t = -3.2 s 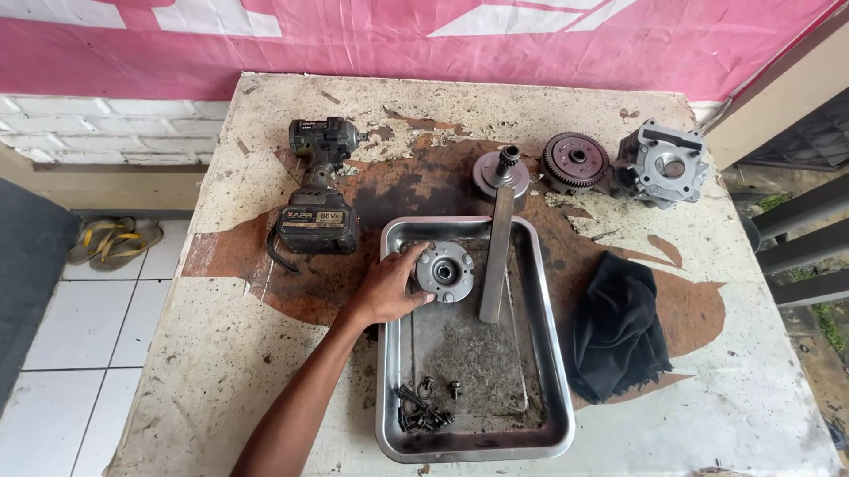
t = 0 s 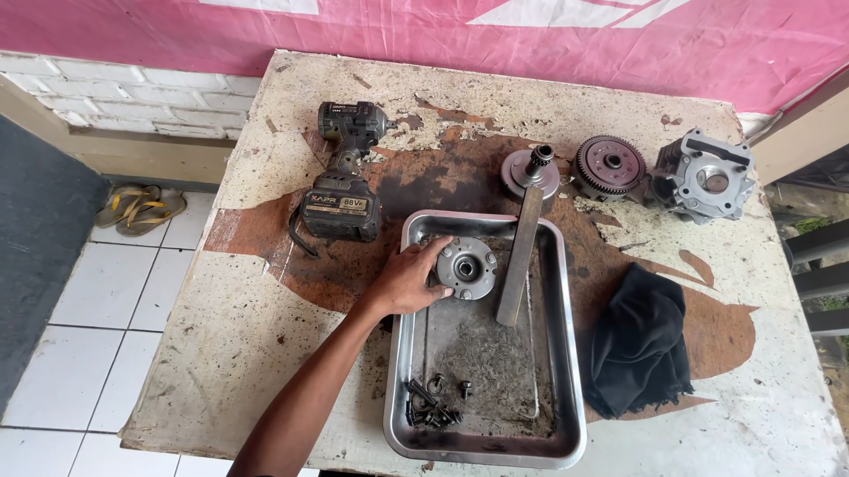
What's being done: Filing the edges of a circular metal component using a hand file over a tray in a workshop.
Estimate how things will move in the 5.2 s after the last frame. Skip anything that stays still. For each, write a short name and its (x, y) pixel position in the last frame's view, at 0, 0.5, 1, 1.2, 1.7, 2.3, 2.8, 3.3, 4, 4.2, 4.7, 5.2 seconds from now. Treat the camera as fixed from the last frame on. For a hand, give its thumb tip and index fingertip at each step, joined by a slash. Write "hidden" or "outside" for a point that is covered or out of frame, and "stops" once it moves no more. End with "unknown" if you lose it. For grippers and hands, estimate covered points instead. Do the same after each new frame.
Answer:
flat metal hand file: (520, 257) (520, 257) (520, 257) (520, 257) (520, 257) (518, 259) (515, 242) (522, 237) (495, 260) (506, 250) stops

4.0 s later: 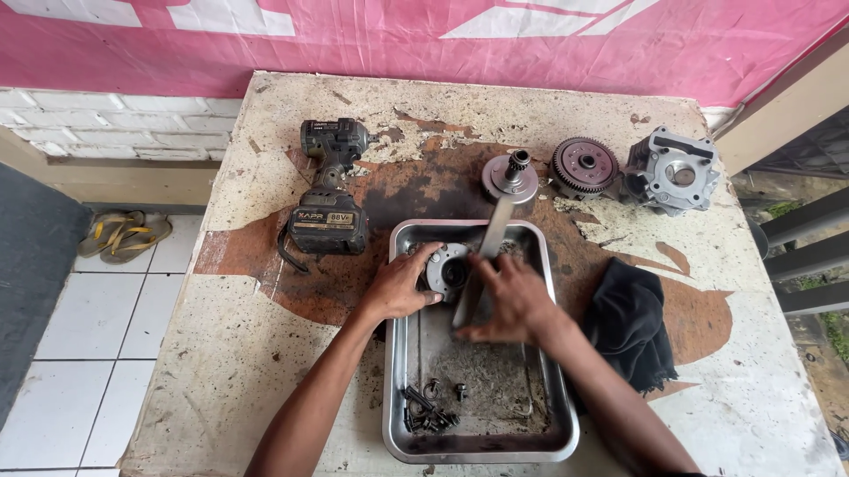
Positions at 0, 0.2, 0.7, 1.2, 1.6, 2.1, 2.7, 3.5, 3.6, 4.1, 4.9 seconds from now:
flat metal hand file: (483, 262) (493, 252) (495, 249) (497, 249) (491, 252) (497, 251) (514, 238) (488, 257) (512, 237) (510, 243) (489, 258)
right hand: (452, 340)/(465, 252) (462, 323)/(482, 243) (462, 318)/(482, 242) (458, 315)/(484, 243) (448, 318)/(475, 246) (457, 299)/(489, 238) (454, 304)/(485, 240) (443, 324)/(474, 251) (463, 291)/(500, 231) (470, 300)/(501, 239) (448, 324)/(474, 252)

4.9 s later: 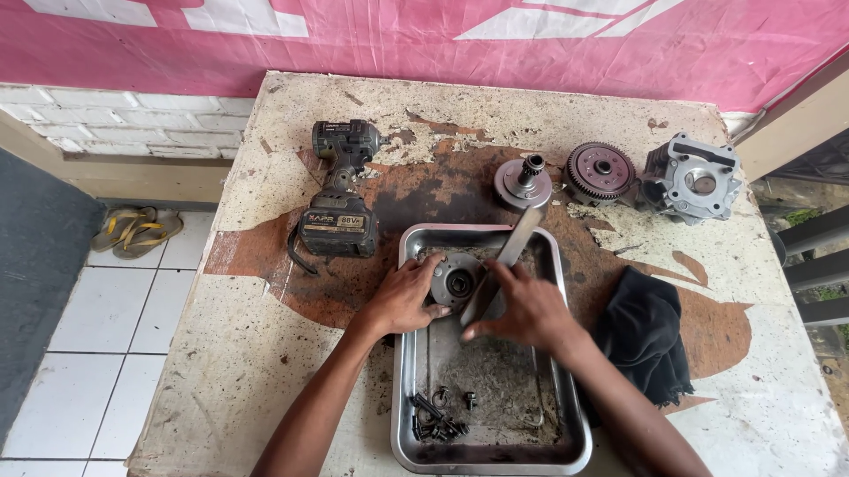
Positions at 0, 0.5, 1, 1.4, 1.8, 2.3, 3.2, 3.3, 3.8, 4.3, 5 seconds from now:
flat metal hand file: (500, 266) (506, 257) (519, 246) (493, 270) (477, 281) (482, 280) (503, 271) (493, 279) (508, 256) (524, 248) (504, 261)
right hand: (457, 334)/(484, 260) (462, 316)/(490, 248) (471, 301)/(505, 238) (452, 338)/(476, 260) (441, 361)/(455, 279) (449, 343)/(475, 270) (462, 352)/(480, 275) (456, 360)/(474, 283) (466, 323)/(490, 254) (478, 308)/(508, 245) (463, 331)/(486, 258)

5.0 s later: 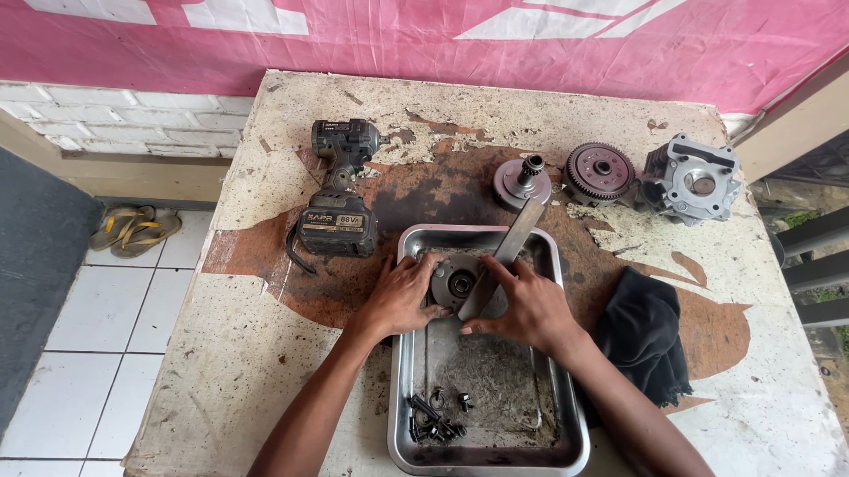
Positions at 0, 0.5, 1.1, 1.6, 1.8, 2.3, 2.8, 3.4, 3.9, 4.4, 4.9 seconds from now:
flat metal hand file: (501, 260) (508, 254) (517, 251) (520, 249) (506, 261) (515, 254) (519, 248) (516, 256) (508, 263) stops
left hand: (440, 309)/(438, 262) (445, 312)/(437, 267) (444, 312)/(436, 276) (444, 308)/(434, 279) (445, 311)/(436, 280) (447, 308)/(436, 280) (446, 308)/(437, 278) (447, 311)/(439, 279) (447, 309)/(440, 280) (443, 305)/(442, 271) (452, 305)/(443, 266)
right hand: (460, 330)/(483, 257) (465, 320)/(491, 248) (476, 314)/(504, 248) (475, 307)/(506, 244) (465, 328)/(491, 259) (469, 312)/(499, 247) (477, 307)/(506, 242) (469, 314)/(496, 250) (463, 325)/(489, 257) (461, 334)/(486, 264) (469, 336)/(484, 259)

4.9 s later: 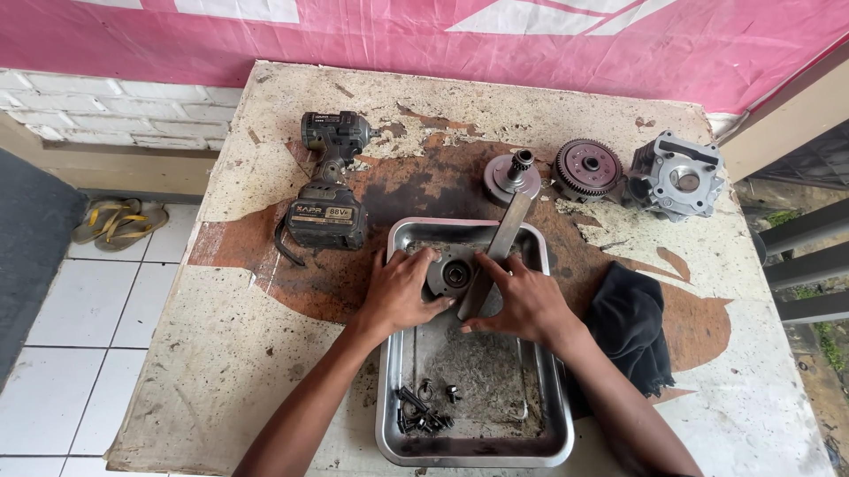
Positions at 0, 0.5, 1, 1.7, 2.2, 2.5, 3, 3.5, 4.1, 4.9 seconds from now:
flat metal hand file: (495, 257) (497, 253) (496, 256) (507, 242) (511, 247) (489, 273) (487, 274) (482, 273) (490, 266) (495, 260)
right hand: (460, 330)/(476, 254) (459, 329)/(476, 249) (459, 326)/(477, 248) (473, 314)/(496, 235) (476, 317)/(501, 237) (449, 349)/(473, 264) (448, 345)/(474, 268) (446, 352)/(468, 268) (455, 345)/(472, 255) (458, 333)/(476, 250)

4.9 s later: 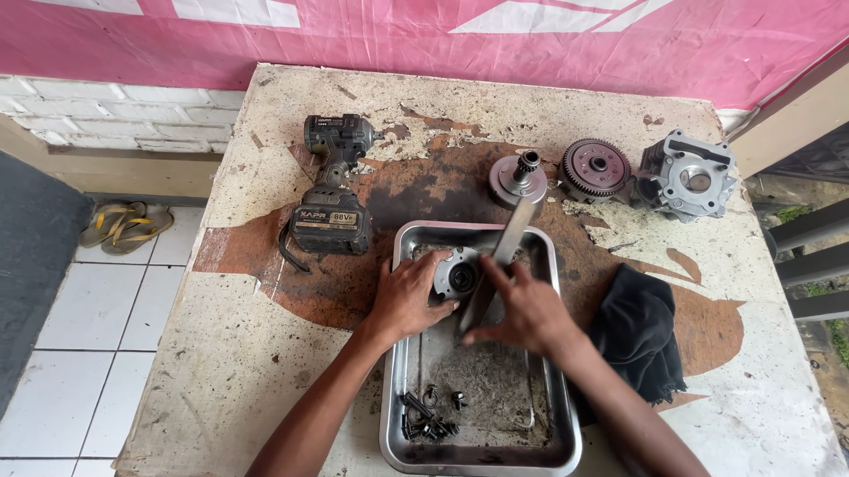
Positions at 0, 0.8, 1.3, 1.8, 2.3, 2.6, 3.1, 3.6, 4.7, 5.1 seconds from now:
flat metal hand file: (497, 264) (503, 251) (507, 250) (507, 249) (509, 248) (476, 281) (477, 286) (480, 285) (522, 247) (506, 248)
right hand: (460, 338)/(478, 254) (466, 321)/(488, 242) (472, 317)/(495, 238) (471, 316)/(494, 237) (475, 318)/(499, 238) (452, 364)/(462, 274) (448, 367)/(464, 281) (442, 359)/(466, 281) (491, 319)/(505, 238) (476, 320)/(497, 243)

